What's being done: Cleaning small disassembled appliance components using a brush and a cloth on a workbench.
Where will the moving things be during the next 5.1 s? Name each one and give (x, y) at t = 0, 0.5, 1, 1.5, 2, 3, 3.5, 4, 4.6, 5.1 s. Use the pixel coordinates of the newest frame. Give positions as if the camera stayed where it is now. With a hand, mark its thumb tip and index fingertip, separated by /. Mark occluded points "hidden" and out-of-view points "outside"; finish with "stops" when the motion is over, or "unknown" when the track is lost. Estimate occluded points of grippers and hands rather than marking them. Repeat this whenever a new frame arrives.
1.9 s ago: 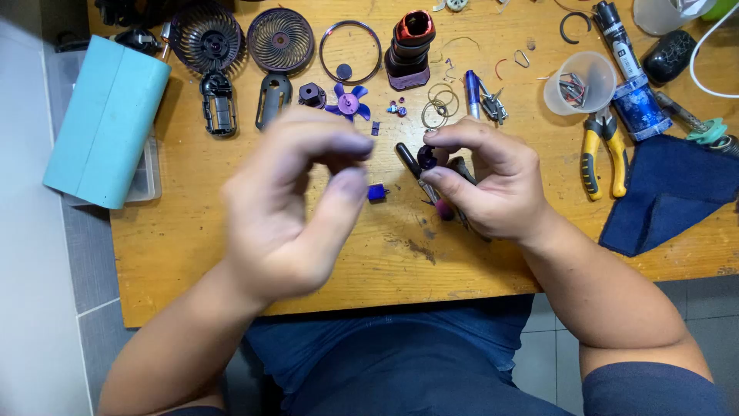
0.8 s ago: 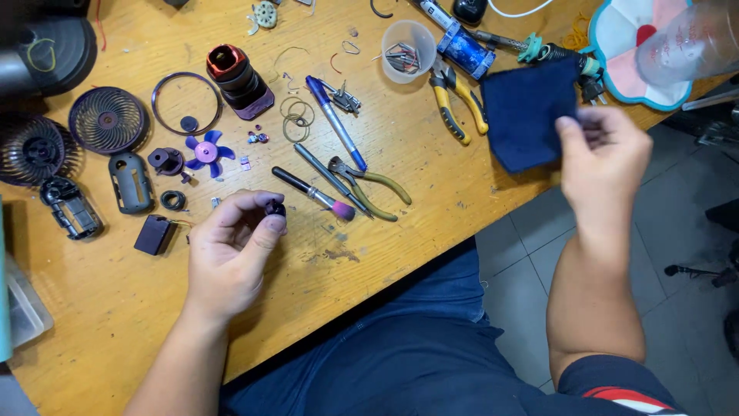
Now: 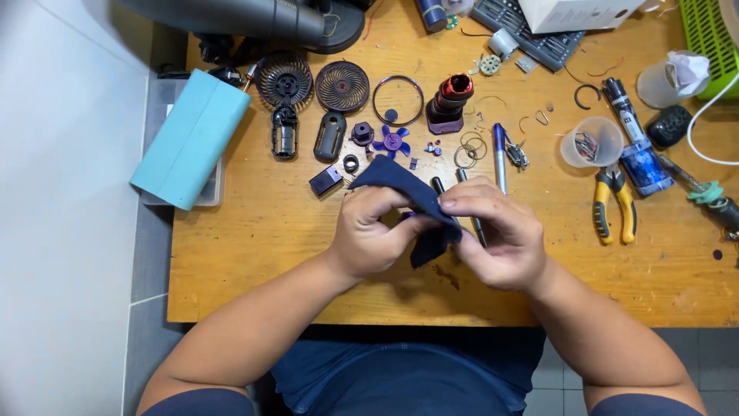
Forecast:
dark blue cloth: (410, 206) (434, 198) (432, 228) (450, 245) (444, 247) (440, 250) (436, 245) (435, 238) (440, 224) (442, 218)
small black round cap: (445, 204) (472, 211) hidden hidden hidden hidden hidden hidden hidden hidden
left hand: (442, 214)/(426, 207) (413, 198)/(401, 122) (437, 227)/(445, 198) (448, 241)/(451, 223) (443, 235)/(439, 229) (442, 236)/(437, 232) (435, 226)/(431, 230) (426, 209)/(430, 213) (425, 209)/(426, 190) (429, 213)/(429, 217)
right hand: (448, 227)/(442, 209) (476, 222)/(490, 197) (456, 225)/(473, 209) (455, 221)/(477, 203) (454, 220)/(455, 213) (454, 227)/(455, 222) (444, 235)/(447, 217) (445, 229)/(446, 207) (447, 219)/(445, 202) (448, 216)/(456, 214)

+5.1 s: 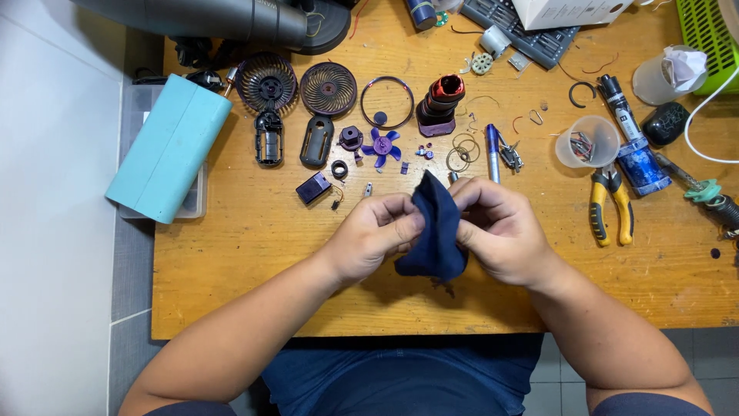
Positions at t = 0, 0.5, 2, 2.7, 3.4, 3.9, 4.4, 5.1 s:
dark blue cloth: (434, 231) (430, 241) (418, 236) (428, 236) (415, 240) (410, 243) (412, 246) (419, 237)
left hand: (422, 221)/(423, 225) (422, 219)/(427, 203) (428, 218)/(422, 216) (410, 223)/(419, 231) (423, 217)/(419, 215) (425, 219)/(425, 221) (427, 227)/(422, 234) (429, 220)/(421, 216)
right hand: (442, 224)/(450, 222) (447, 224)/(451, 229) (441, 225)/(436, 214) (441, 235)/(439, 230) (442, 228)/(437, 221) (426, 232)/(426, 229) (431, 233)/(433, 235) (436, 221)/(436, 219)

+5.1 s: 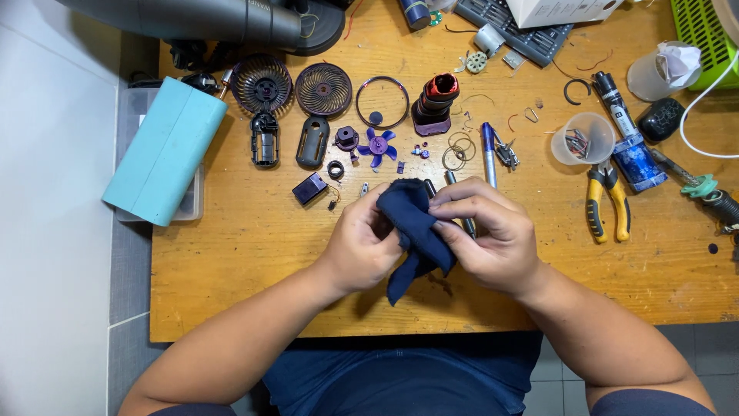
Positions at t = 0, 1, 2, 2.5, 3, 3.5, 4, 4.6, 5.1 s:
dark blue cloth: (415, 233) (408, 232) (431, 214) (424, 228) (424, 223) (421, 227) (424, 223) stops
left hand: (424, 216)/(417, 213) (421, 229)/(420, 202) (415, 215)/(414, 195) (412, 220)/(417, 205) (411, 224)/(416, 220) (404, 218)/(411, 223) (413, 222)/(420, 218) stops
right hand: (431, 218)/(432, 215) (430, 222)/(425, 203) (445, 191)/(448, 174) (428, 203)/(422, 201) (431, 217)/(451, 205) (420, 230)/(427, 211) (417, 237)/(420, 224) (421, 239)/(421, 228) (425, 234)/(422, 224)

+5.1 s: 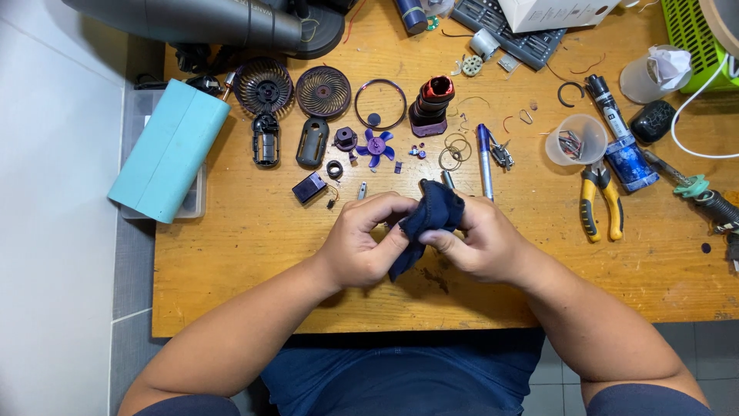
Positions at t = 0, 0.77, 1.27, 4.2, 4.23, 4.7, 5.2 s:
dark blue cloth: (427, 221) (429, 219) (428, 211) (420, 206) (420, 209) (420, 204) (426, 200)
left hand: (411, 218)/(419, 215) (410, 220)/(420, 215) (408, 213)/(416, 201) (213, 369)/outside unknown
right hand: (425, 233)/(422, 224) (425, 228)/(434, 226) (426, 223)/(433, 212) (433, 240)/(439, 232) (431, 241)/(441, 237) (430, 234)/(438, 227) (434, 234)/(447, 231)

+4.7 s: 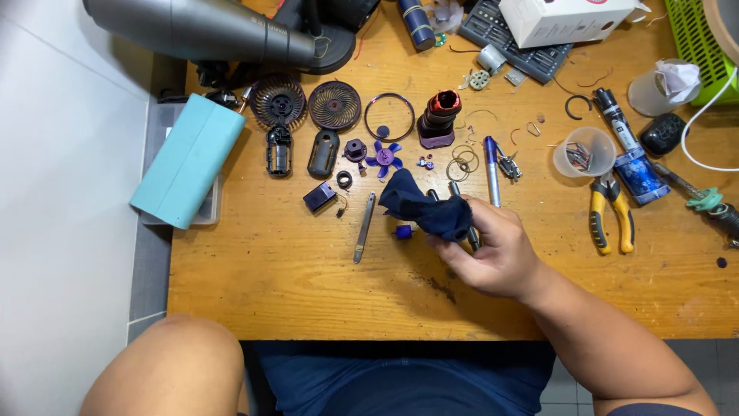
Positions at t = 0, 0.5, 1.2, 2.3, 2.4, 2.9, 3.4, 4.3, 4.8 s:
dark blue cloth: (424, 207) (429, 203) (449, 208) (445, 226) (446, 227) (443, 238) (434, 270) (438, 225) (451, 214)

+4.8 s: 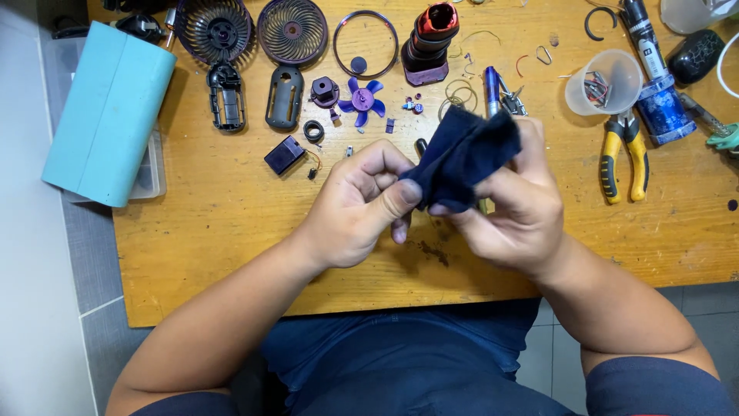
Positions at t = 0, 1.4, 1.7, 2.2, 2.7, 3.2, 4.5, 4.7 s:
dark blue cloth: (460, 159) (450, 153) (423, 160) (447, 166) (422, 177) (359, 201) (199, 226) (199, 226)
small black round cap: hidden hidden hidden hidden (444, 210) (480, 169) (395, 149) (382, 133)
black-handled brush with pink bristles: (421, 147) (421, 147) (421, 147) (421, 147) (421, 147) (421, 147) (421, 147) (436, 174)
left hand: (413, 187)/(405, 187) (424, 189)/(412, 209) (426, 195)/(402, 217) (430, 202)/(400, 233) (426, 210)/(389, 242) (305, 219)/(307, 262) (385, 160)/(412, 141) (374, 149)/(398, 125)
right hand: (444, 200)/(456, 184) (434, 206)/(459, 190) (431, 216)/(450, 191) (441, 219)/(445, 195) (440, 230)/(440, 202) (472, 186)/(481, 144) (440, 178)/(444, 150) (429, 193)/(439, 165)

